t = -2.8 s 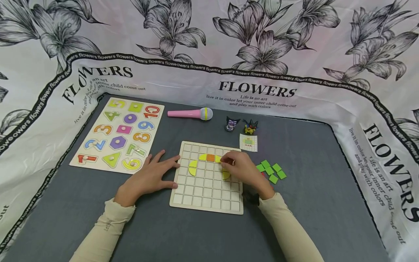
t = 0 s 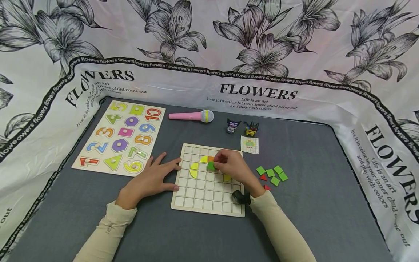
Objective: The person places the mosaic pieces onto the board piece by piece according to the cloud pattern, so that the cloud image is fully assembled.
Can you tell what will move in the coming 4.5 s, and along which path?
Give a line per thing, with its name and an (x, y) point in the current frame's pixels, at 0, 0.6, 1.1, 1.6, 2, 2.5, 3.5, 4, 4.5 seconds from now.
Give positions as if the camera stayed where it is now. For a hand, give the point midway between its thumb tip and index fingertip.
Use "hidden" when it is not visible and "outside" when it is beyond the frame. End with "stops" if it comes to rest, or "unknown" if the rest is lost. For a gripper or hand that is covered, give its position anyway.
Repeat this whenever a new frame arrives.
green square tile: (211, 167) (202, 167) stops
green square tile: (261, 170) (261, 170) (261, 170) (261, 170) (261, 170) (260, 169) (216, 166) (211, 168) (211, 167)
right hand: (217, 163) (207, 165) (210, 165) (245, 163) (264, 167) (262, 167) (222, 164) (215, 166) (219, 166)

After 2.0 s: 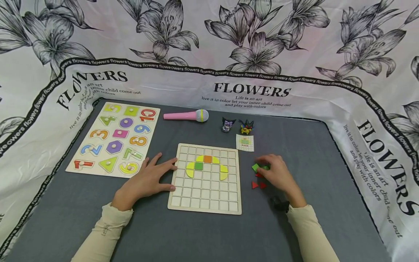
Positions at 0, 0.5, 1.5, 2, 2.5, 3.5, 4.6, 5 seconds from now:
green square tile: (256, 167) (255, 167) (212, 165) (206, 167) stops
green square tile: (265, 170) (265, 170) (265, 170) (265, 170) (265, 170) (266, 170) (261, 166) (237, 162)
right hand: (259, 164) (258, 165) (218, 163) (211, 165) (215, 165) (267, 167) (264, 162) (241, 161)

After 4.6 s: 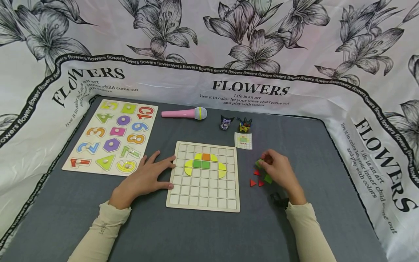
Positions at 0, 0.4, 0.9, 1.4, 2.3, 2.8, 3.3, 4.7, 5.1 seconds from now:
green square tile: (259, 164) (236, 160) (214, 164) stops
green square tile: (272, 164) (272, 164) (272, 164) (272, 164) (272, 163) (272, 163) (256, 157) (198, 172) (203, 170)
right hand: (262, 161) (240, 159) (220, 162) (217, 165) (266, 157) (275, 162) (262, 155) (201, 169) (207, 166)

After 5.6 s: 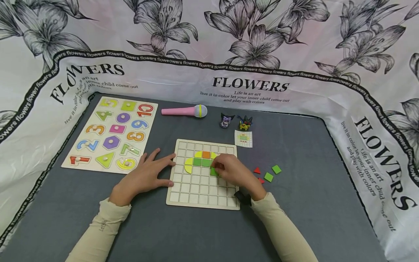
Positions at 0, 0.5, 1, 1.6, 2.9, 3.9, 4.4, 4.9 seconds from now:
green square tile: (268, 177) (268, 177) (269, 176) (269, 176) (214, 170) (205, 170) stops
right hand: (216, 169) (219, 169) (251, 166) (270, 176) (218, 169) (209, 170) (223, 165) (263, 163)

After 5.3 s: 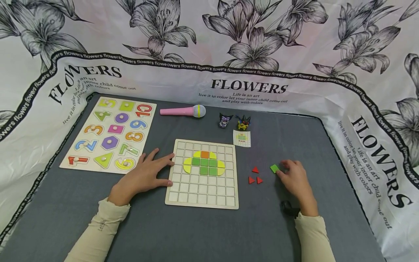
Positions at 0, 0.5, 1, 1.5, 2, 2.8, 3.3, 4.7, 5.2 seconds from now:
green square tile: (274, 169) (270, 170) (268, 167) (239, 158) (209, 166) (193, 175) (194, 176) (194, 169) (195, 169)
right hand: (281, 167) (276, 169) (270, 166) (245, 155) (214, 162) (196, 170) (196, 173) (199, 170) (206, 166)

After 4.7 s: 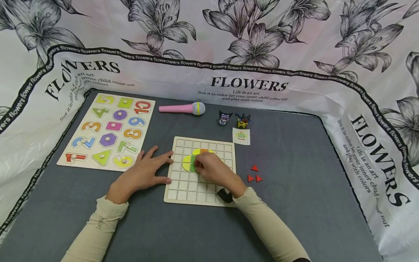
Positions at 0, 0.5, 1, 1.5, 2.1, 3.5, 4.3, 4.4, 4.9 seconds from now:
red triangle tile: (255, 168) (255, 168) (255, 168) (255, 168) (236, 166) (192, 179) stops
right hand: (198, 168) (205, 164) (246, 160) (259, 167) (240, 164) (195, 177) (212, 175) (220, 174) (252, 176)

